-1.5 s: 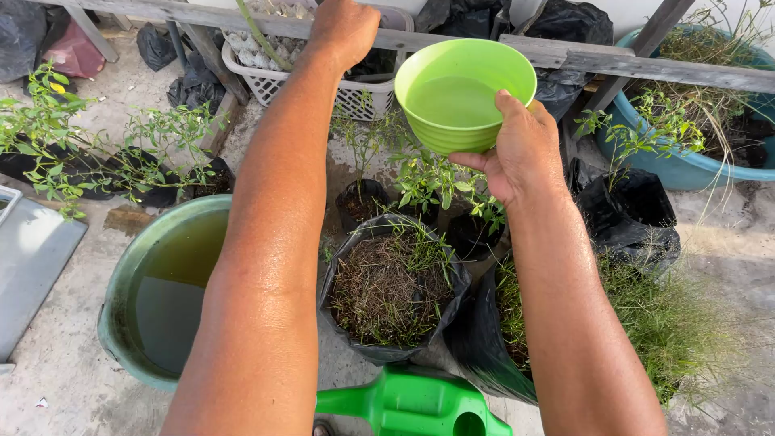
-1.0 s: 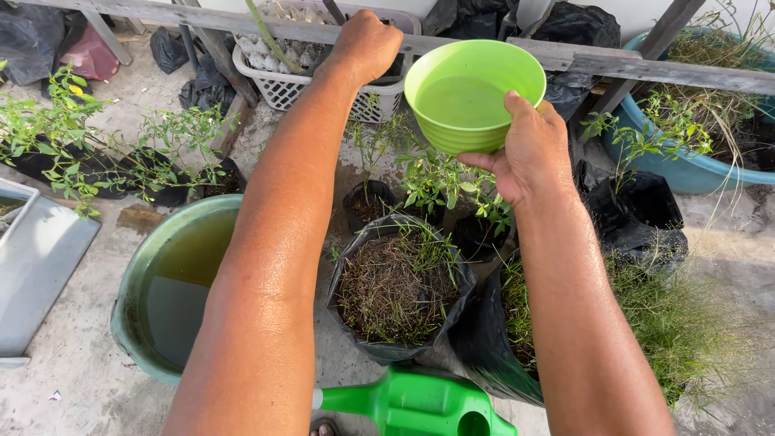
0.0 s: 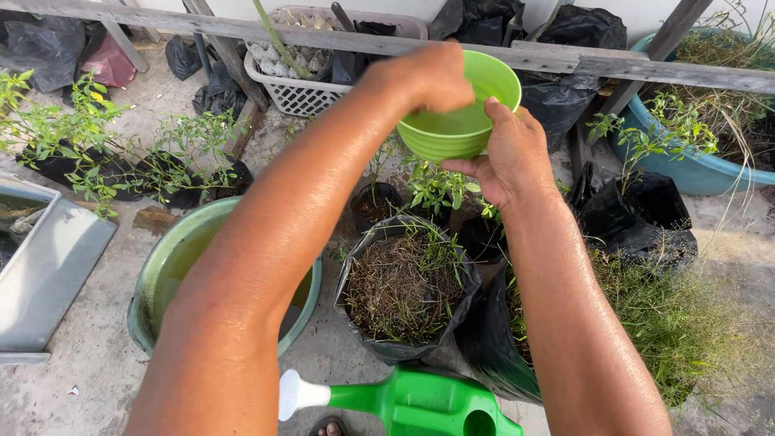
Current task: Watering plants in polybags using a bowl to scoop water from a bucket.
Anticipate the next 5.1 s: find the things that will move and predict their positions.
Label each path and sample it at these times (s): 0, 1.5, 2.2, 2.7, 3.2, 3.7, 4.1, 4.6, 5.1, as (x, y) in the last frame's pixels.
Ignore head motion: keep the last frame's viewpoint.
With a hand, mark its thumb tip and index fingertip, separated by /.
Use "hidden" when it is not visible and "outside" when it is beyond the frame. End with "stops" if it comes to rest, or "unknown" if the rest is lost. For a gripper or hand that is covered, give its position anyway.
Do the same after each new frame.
light green plastic bowl: (465, 107) (471, 104) (468, 100) (449, 108) (449, 104) (468, 103) (472, 104) (475, 100) (488, 107)
left hand: (457, 98)/(445, 92) (402, 9)/(399, 16) (379, 60)/(378, 76) (455, 104)/(446, 93) (443, 62)/(438, 66) unknown
right hand: (494, 99)/(481, 99) (510, 101)/(495, 104) (509, 97)/(495, 98) (485, 100)/(472, 100) (486, 100)/(471, 101) (506, 101)/(493, 104) (513, 100)/(500, 103) (514, 97)/(502, 99) (532, 104)/(515, 103)

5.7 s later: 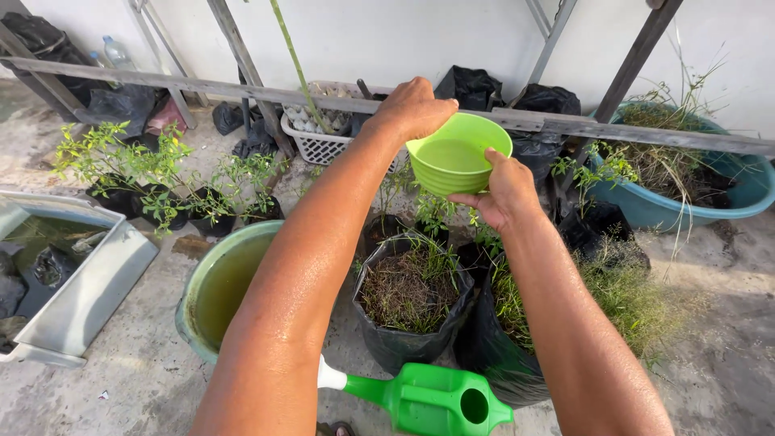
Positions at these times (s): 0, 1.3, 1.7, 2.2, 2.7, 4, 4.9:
light green plastic bowl: (459, 153) (433, 228) (434, 219) (454, 226) (480, 224) (463, 219) (477, 221)
left hand: (451, 105)/(426, 113) (450, 232)/(435, 221) (441, 243)/(434, 234) (436, 191)/(427, 200) (423, 163)/(415, 168) (447, 222)/(437, 211) (418, 210)/(408, 215)
right hand: (493, 149)/(481, 151) (470, 229)/(457, 221) (474, 227)/(462, 219) (487, 233)/(479, 222) (514, 233)/(504, 225) (488, 228)/(479, 216) (509, 229)/(500, 221)

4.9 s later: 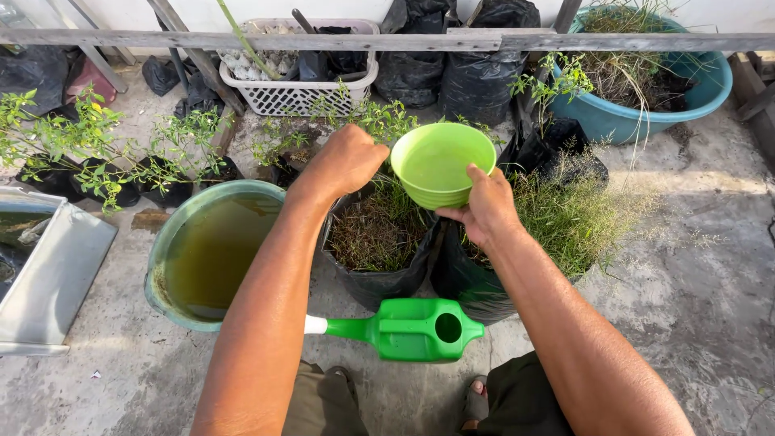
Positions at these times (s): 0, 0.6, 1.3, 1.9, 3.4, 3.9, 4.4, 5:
light green plastic bowl: (443, 163) (460, 163) (440, 164) (382, 188) (460, 161) (425, 180) (405, 189) (444, 164)
left hand: (382, 157)/(373, 165) (424, 140)/(413, 153) (376, 140)/(367, 145) (403, 188)/(394, 183) (402, 139)/(392, 147) (411, 180)/(402, 175) (404, 168)/(397, 174) (368, 113)/(354, 125)
right hand: (474, 166)/(466, 161) (486, 164)/(478, 162) (471, 165)/(464, 159) (420, 182)/(408, 176) (495, 162)/(486, 158) (451, 172)/(439, 166) (435, 179)/(424, 172) (481, 161)/(469, 158)

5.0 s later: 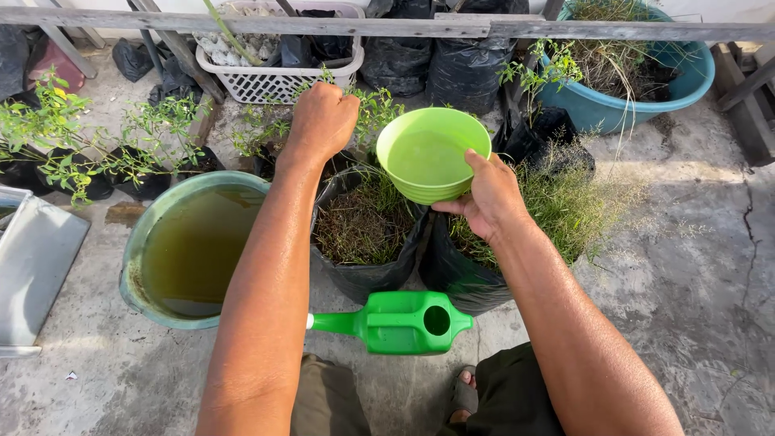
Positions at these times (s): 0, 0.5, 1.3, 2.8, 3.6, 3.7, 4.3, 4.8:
light green plastic bowl: (434, 154) (450, 149) (444, 149) (456, 148) (444, 153) (436, 157) (377, 174) (431, 149)
left hand: (353, 100)/(339, 113) (402, 96)/(389, 118) (376, 129)/(367, 141) (410, 117)/(393, 136) (400, 130)/(386, 143) (409, 146)/(399, 149) (397, 180)/(389, 177) (385, 164)/(379, 167)
right hand: (472, 150)/(459, 148) (489, 147)/(476, 145) (481, 148)/(468, 145) (490, 149)/(477, 145) (477, 150)/(465, 148) (467, 154)/(455, 148) (418, 166)/(405, 161) (466, 146)/(455, 142)

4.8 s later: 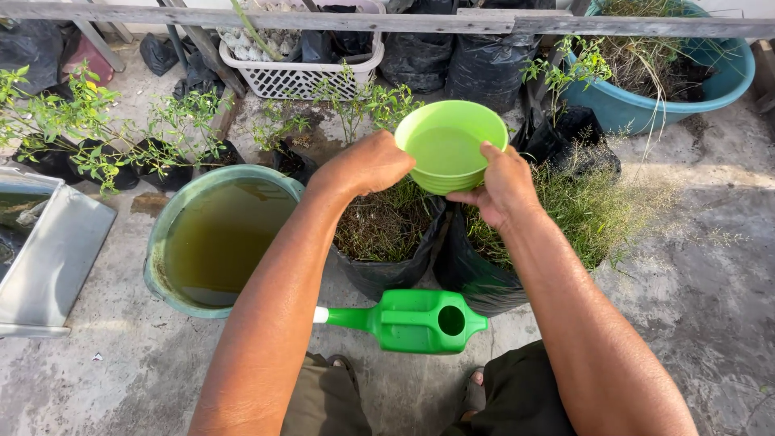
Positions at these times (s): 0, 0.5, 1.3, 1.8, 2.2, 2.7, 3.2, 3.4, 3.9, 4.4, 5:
light green plastic bowl: (451, 145) (494, 141) (467, 142) (403, 161) (414, 160) (457, 143) (457, 139) (464, 138) (464, 143) (395, 166) (427, 156)
left hand: (405, 160)/(399, 163) (445, 139)/(436, 147) (367, 118)/(357, 128) (403, 169)/(399, 163) (405, 147)/(400, 151) (400, 134)/(387, 149) (401, 135)/(392, 146) (411, 127)/(401, 140) (439, 122)/(422, 129) (403, 174)/(397, 170) (378, 122)/(368, 132)
right hand: (487, 143)/(476, 139) (530, 141)/(518, 138) (503, 144)/(492, 136) (440, 155)/(429, 147) (446, 154)/(436, 147) (491, 144)/(480, 138) (494, 140)/(483, 132) (498, 140)/(487, 133) (495, 145)/(484, 137) (436, 162)/(423, 153) (464, 154)/(454, 147)

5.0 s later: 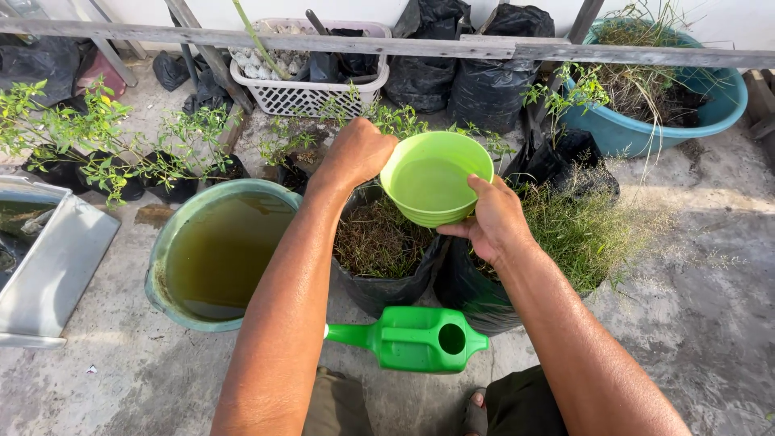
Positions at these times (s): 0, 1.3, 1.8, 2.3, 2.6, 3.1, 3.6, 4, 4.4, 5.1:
light green plastic bowl: (437, 177) (459, 173) (400, 192) (408, 192) (443, 179) (484, 165) (462, 167) stops
left hand: (389, 143)/(378, 152) (438, 146)/(426, 134) (411, 205)/(402, 201) (412, 170)/(402, 174) (427, 145)/(414, 155) (428, 141)/(417, 148) (396, 139)/(384, 152) (406, 137)/(396, 148) (414, 132)/(406, 145) (415, 140)/(408, 142)
right hand: (474, 176)/(464, 168) (480, 174)/(470, 164) (439, 187)/(426, 178) (442, 186)/(432, 179) (472, 177)/(464, 170) (517, 169)/(507, 164) (497, 169)/(488, 163) (494, 169)/(485, 164) (497, 169)/(487, 161) (491, 170)/(481, 164)

